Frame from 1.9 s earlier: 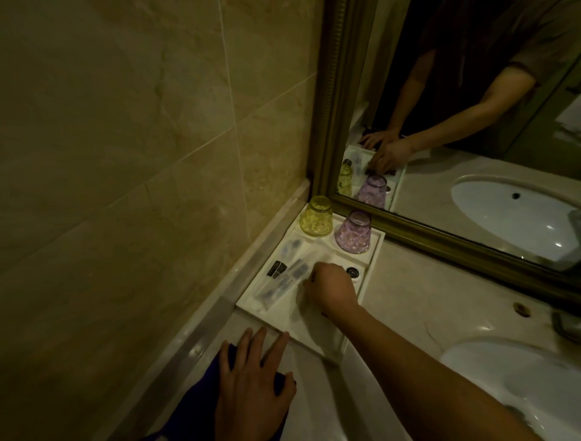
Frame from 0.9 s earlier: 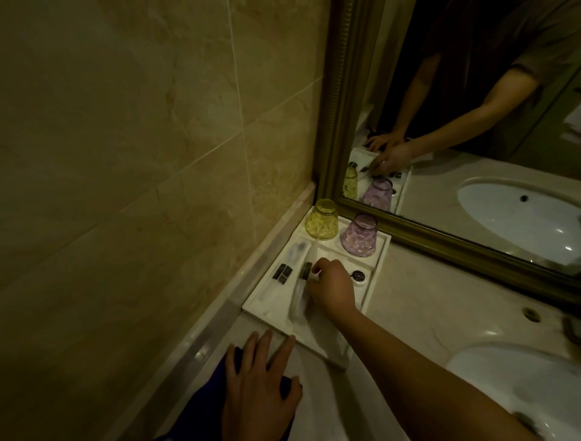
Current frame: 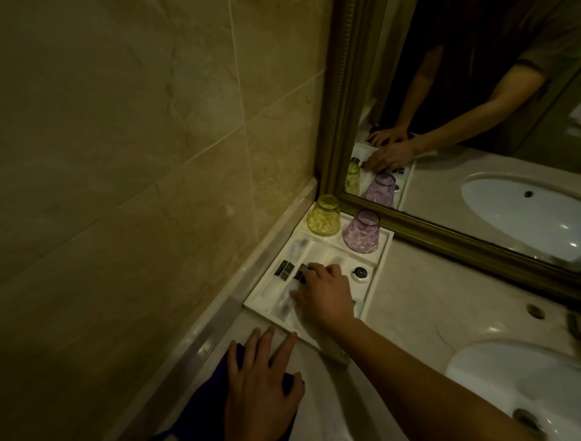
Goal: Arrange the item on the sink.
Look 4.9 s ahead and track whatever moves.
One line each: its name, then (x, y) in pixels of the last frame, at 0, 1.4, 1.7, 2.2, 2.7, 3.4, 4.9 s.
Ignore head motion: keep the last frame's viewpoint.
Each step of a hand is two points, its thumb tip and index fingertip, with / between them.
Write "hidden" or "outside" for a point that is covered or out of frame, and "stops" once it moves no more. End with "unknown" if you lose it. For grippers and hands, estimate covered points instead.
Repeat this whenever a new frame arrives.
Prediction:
wrapped toothbrush packet: (301, 275) (300, 279) (298, 279) (299, 275) (315, 259) (303, 282) (300, 282)
right hand: (294, 289)/(303, 273) (303, 295)/(291, 276) (294, 298)/(297, 296) (298, 284)/(293, 274) (329, 233)/(339, 237) (307, 282)/(310, 267) (319, 314)/(316, 300)

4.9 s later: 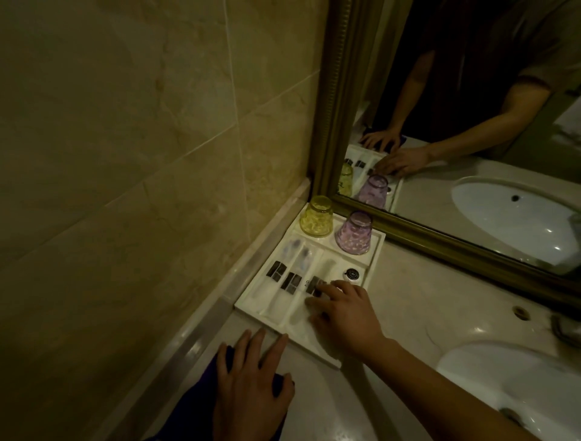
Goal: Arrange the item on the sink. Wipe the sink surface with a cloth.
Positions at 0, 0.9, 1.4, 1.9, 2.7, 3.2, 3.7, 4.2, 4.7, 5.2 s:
purple cloth: (211, 405) (211, 405) (211, 405) (211, 405) (211, 405) (211, 405) (246, 407) outside outside outside
left hand: (290, 391)/(286, 347) (290, 393)/(287, 348) (291, 392)/(287, 346) (288, 388)/(285, 344) (290, 388)/(285, 346) (288, 389)/(285, 348) (257, 399)/(205, 345) (284, 428)/(282, 408) outside outside/(327, 420)
right hand: (310, 315)/(308, 302) (304, 326)/(297, 306) (302, 330)/(297, 301) (346, 315)/(343, 302) (343, 313)/(334, 303) (340, 311)/(337, 293) (356, 371)/(353, 353) outside/(320, 430) outside outside

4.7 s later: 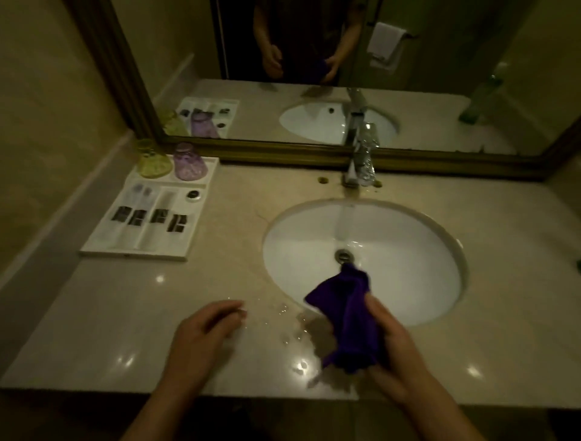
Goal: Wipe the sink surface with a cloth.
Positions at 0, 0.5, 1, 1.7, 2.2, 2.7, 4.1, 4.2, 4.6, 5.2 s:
purple cloth: (350, 316) (399, 345) (330, 330) (305, 365) (268, 357) (273, 353) (221, 298) (191, 309) (305, 360) (218, 343)
left hand: (234, 319)/(245, 308) (189, 319)/(177, 291) (186, 320)/(177, 292) (183, 324)/(180, 296) (169, 319)/(177, 293) (166, 319)/(177, 293) (142, 313)/(151, 307) (135, 310)/(147, 305) (148, 318)/(155, 310) (150, 317)/(154, 310)
right hand: (362, 299)/(343, 293) (371, 361)/(376, 319) (298, 332)/(309, 304) (272, 393)/(281, 354) (234, 385)/(240, 353) (238, 386)/(248, 347) (183, 309)/(196, 282) (149, 334)/(159, 302) (279, 380)/(282, 346) (204, 362)/(197, 339)

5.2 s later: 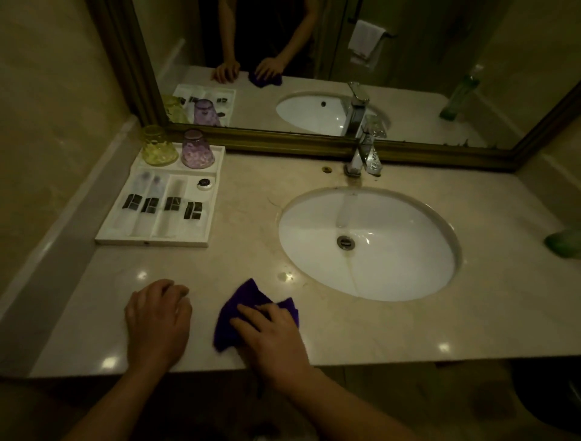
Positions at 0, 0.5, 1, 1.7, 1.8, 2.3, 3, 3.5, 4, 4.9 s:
purple cloth: (254, 320) (314, 326) (219, 328) (257, 341) (267, 337) (325, 334) (250, 256) (217, 318) (145, 286) (140, 284)
left hand: (183, 300)/(183, 295) (184, 301)/(185, 296) (174, 295)/(180, 291) (187, 305)/(187, 293) (178, 302)/(179, 290) (169, 310)/(166, 293) (163, 311)/(161, 297) (141, 310)/(132, 300) (115, 324)/(87, 313) (117, 318)/(75, 296)
right hand: (244, 338)/(233, 318) (324, 300)/(326, 276) (180, 345)/(194, 302) (241, 359)/(249, 320) (253, 351)/(257, 315) (313, 334)/(322, 301) (227, 250)/(243, 226) (183, 333)/(195, 296) (116, 299)/(103, 275) (147, 295)/(138, 260)

